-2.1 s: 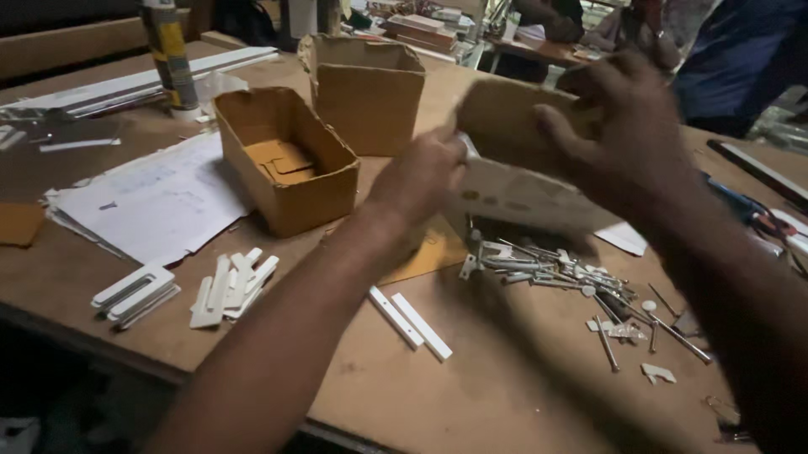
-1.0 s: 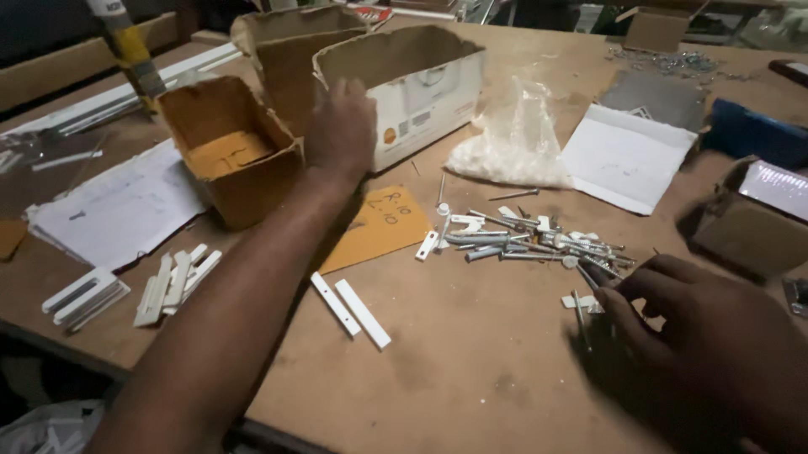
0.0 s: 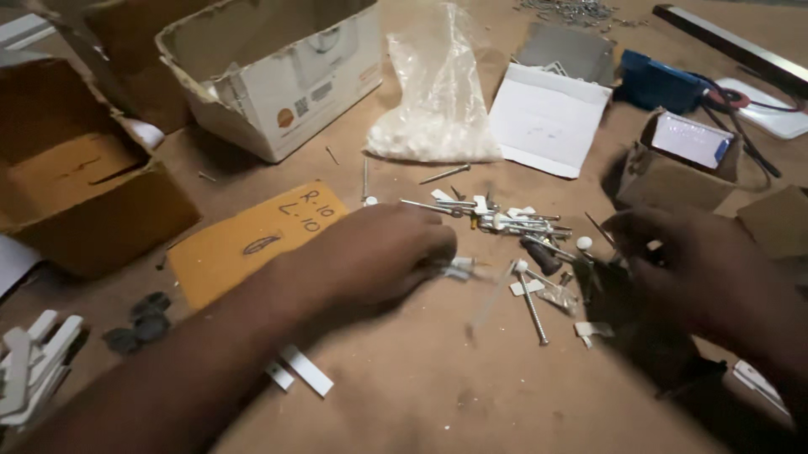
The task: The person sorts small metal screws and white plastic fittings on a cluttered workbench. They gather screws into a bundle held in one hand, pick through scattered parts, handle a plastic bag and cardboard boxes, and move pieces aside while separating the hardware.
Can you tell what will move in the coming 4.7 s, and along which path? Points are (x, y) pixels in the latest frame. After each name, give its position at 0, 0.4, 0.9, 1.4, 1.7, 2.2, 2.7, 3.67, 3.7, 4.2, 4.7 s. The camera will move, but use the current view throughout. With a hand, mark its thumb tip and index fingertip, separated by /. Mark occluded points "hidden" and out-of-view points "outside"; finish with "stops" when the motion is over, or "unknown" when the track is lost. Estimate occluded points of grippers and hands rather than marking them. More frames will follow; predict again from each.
grey plastic wall plug: hidden (420, 308) (420, 308) (420, 308) (445, 304) (497, 314) (517, 308) (484, 330) (484, 325) (468, 251) (471, 225)
grey plastic wall plug: hidden hidden hidden hidden (407, 289) (470, 299) (490, 289) (470, 316) (466, 313) (447, 255) (455, 238)
screw in grey wall plug: hidden hidden hidden (657, 256) (657, 256) (657, 256) (657, 256) (657, 256) (657, 256) (667, 231) (681, 201)
paint-stained long screw: hidden (438, 318) (438, 318) (438, 318) (481, 341) (522, 407) stops
left hand: (436, 267)/(430, 267) (415, 288)/(430, 270) (433, 229)/(447, 207) (378, 320)/(394, 295) (396, 313)/(396, 298) (466, 323)/(474, 314) (495, 320)/(493, 320) (486, 345)/(488, 342) (477, 344)/(478, 341) (471, 273)/(462, 273) (476, 247)/(481, 256)
right hand: (625, 261)/(618, 231) (577, 300)/(556, 264) (608, 293)/(589, 270) (486, 392)/(452, 350) (530, 322)/(530, 290) (545, 347)/(524, 300) (547, 335)/(552, 290) (544, 346)/(529, 297) (549, 338)/(532, 286) (658, 275)/(637, 253) (695, 195)/(671, 191)

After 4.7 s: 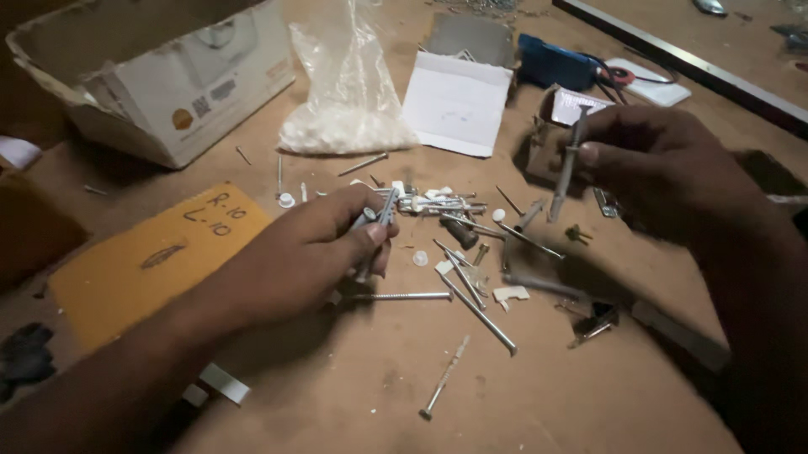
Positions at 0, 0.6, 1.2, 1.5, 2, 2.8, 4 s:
grey plastic wall plug: (386, 209) (392, 215) (390, 217) (386, 216) (390, 214) (362, 198) (383, 215)
grey plastic wall plug: (362, 221) (368, 224) (368, 219) (363, 221) (364, 225) (346, 206) (356, 221)
screw in grey wall plug: (568, 164) (518, 207) (628, 235) hidden hidden hidden (634, 238)
screw in grey wall plug: (528, 216) (528, 216) (528, 216) (530, 205) (534, 182) (499, 197) (456, 213)
left hand: (382, 227)/(392, 237) (386, 236)/(399, 239) (378, 235)/(414, 198) (384, 233)/(413, 204) (393, 228)/(403, 228) (389, 224)/(364, 220) (385, 219)/(394, 198)
right hand: (579, 157)/(561, 156) (544, 187)/(530, 179) (575, 208)/(570, 199) (545, 241)/(519, 212) (535, 190)/(529, 195) (496, 220)/(495, 217) (493, 253)/(462, 193)

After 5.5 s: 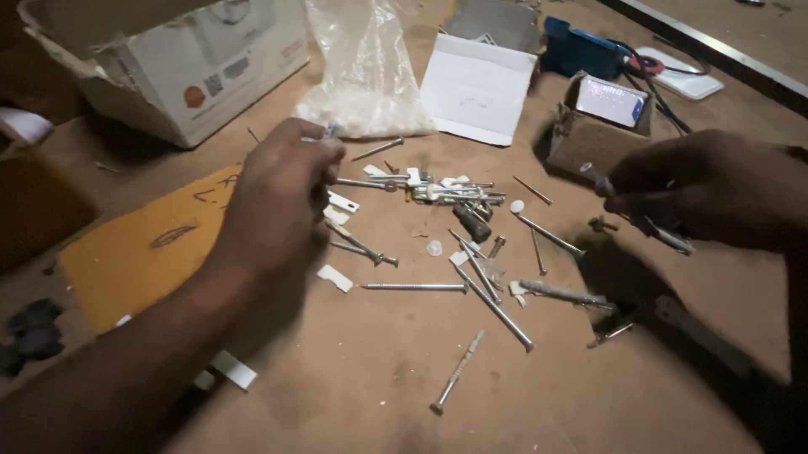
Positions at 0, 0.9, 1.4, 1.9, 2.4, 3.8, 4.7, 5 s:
grey plastic wall plug: (330, 132) (340, 139) (344, 141) (375, 179) (403, 188) (452, 207) (471, 207) (585, 181)
grey plastic wall plug: hidden (316, 144) (317, 146) (338, 173) (328, 164) (375, 220) (381, 225) (393, 231)
screw in grey wall plug: (603, 184) hidden hidden hidden hidden hidden hidden (638, 261)
long silver screw: (549, 235) (549, 235) (549, 235) (540, 223) (502, 221) (514, 209) (549, 191) (694, 120)
left hand: (327, 142)/(339, 158) (331, 152)/(354, 163) (334, 157)/(352, 164) (381, 188)/(379, 181) (385, 178)/(378, 152) (415, 213)/(426, 184) (432, 226)/(445, 221) (439, 248)/(448, 220)
right hand: (617, 203)/(613, 195) (597, 228)/(602, 220) (621, 227)/(616, 233) (574, 243)/(583, 240) (542, 255)/(544, 237) (550, 194)/(546, 226) (574, 216)/(557, 191) (656, 123)/(639, 116)

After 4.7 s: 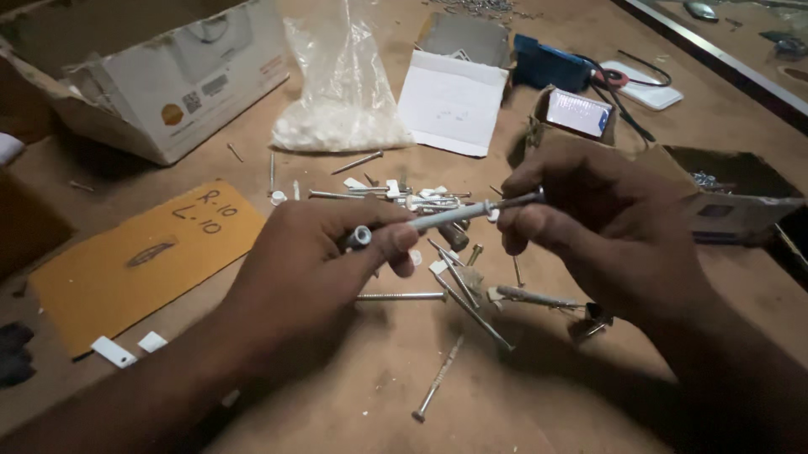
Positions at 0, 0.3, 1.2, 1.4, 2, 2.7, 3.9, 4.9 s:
grey plastic wall plug: (444, 217) (547, 189) hidden hidden hidden hidden hidden hidden
grey plastic wall plug: (359, 237) (371, 242) (341, 176) (343, 179) (337, 162) (334, 207) (259, 92) (390, 198)
long silver screw: (515, 201) (641, 134) hidden hidden hidden hidden hidden hidden
left hand: (408, 237)/(421, 231) (416, 257)/(424, 230) (343, 177)/(364, 185) (339, 184)/(359, 191) (336, 176)/(346, 164) (333, 153)/(344, 164) (269, 125)/(275, 71) (383, 218)/(400, 187)
right hand: (541, 224)/(525, 200) (608, 136)/(594, 129) (603, 244)/(604, 241) (601, 265)/(597, 254) (565, 205)/(570, 195) (489, 215)/(480, 182) (432, 296)/(426, 278) (513, 186)/(501, 169)

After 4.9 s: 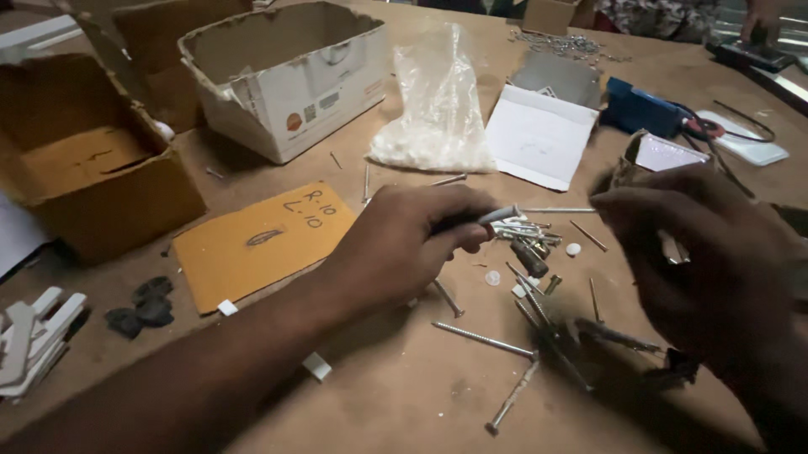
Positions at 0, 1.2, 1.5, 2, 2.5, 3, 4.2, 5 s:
grey plastic wall plug: (492, 217) (510, 256) (486, 244) (436, 195) (446, 212) (459, 217) (506, 247) (678, 201)
silver screw: (555, 211) (543, 250) (534, 245) hidden hidden hidden hidden hidden
slim silver screw: hidden hidden hidden hidden (556, 229) (594, 214) (542, 249) (792, 176)
left hand: (484, 234)/(502, 207) (490, 265)/(499, 249) (467, 235)/(470, 246) (417, 190)/(415, 193) (419, 216)/(419, 214) (452, 220)/(457, 204) (485, 255)/(509, 248) (501, 264)/(520, 212)
right hand: (616, 221)/(606, 204) (557, 253)/(553, 275) (561, 267)/(570, 254) (559, 256)/(542, 212) (563, 241)/(573, 235) (634, 210)/(628, 202) (548, 263)/(549, 243) outside/(793, 158)

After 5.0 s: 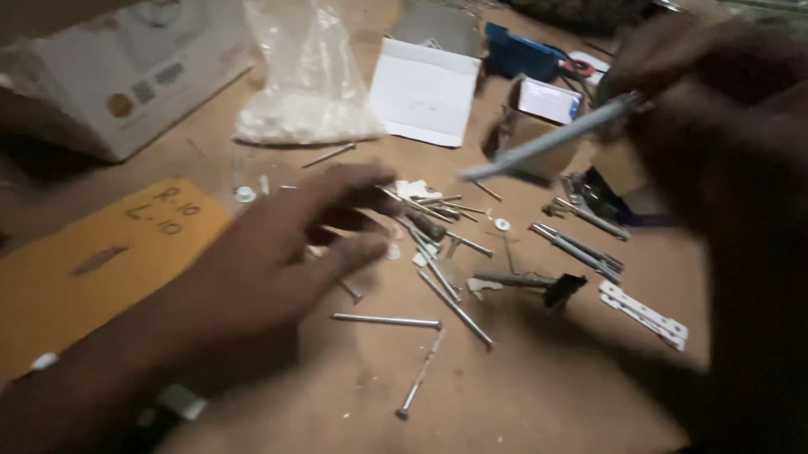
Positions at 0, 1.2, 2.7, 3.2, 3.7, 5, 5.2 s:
long threaded silver screw: (386, 320) (386, 320) (436, 240) (352, 166) (390, 195) (340, 178) (338, 176)
long silver screw: (456, 309) (456, 309) hidden hidden hidden (360, 185) (360, 183)
thin silver screw: hidden hidden (405, 276) (405, 276) (393, 274) (439, 220) (443, 226)
small white plastic fitting: hidden hidden hidden hidden (457, 273) (476, 252) (439, 316)
left hand: (378, 241)/(395, 180) (326, 180)/(325, 127) (383, 256)/(380, 235) (340, 189)/(361, 180) (370, 225)/(381, 216) (351, 208)/(356, 199) (348, 205)/(357, 202)
right hand: (651, 100)/(633, 85) (582, 255)/(580, 252) (504, 249)/(502, 239) (454, 290)/(468, 288) (454, 261)/(447, 241) (475, 232)/(475, 244) (474, 232)/(473, 243)

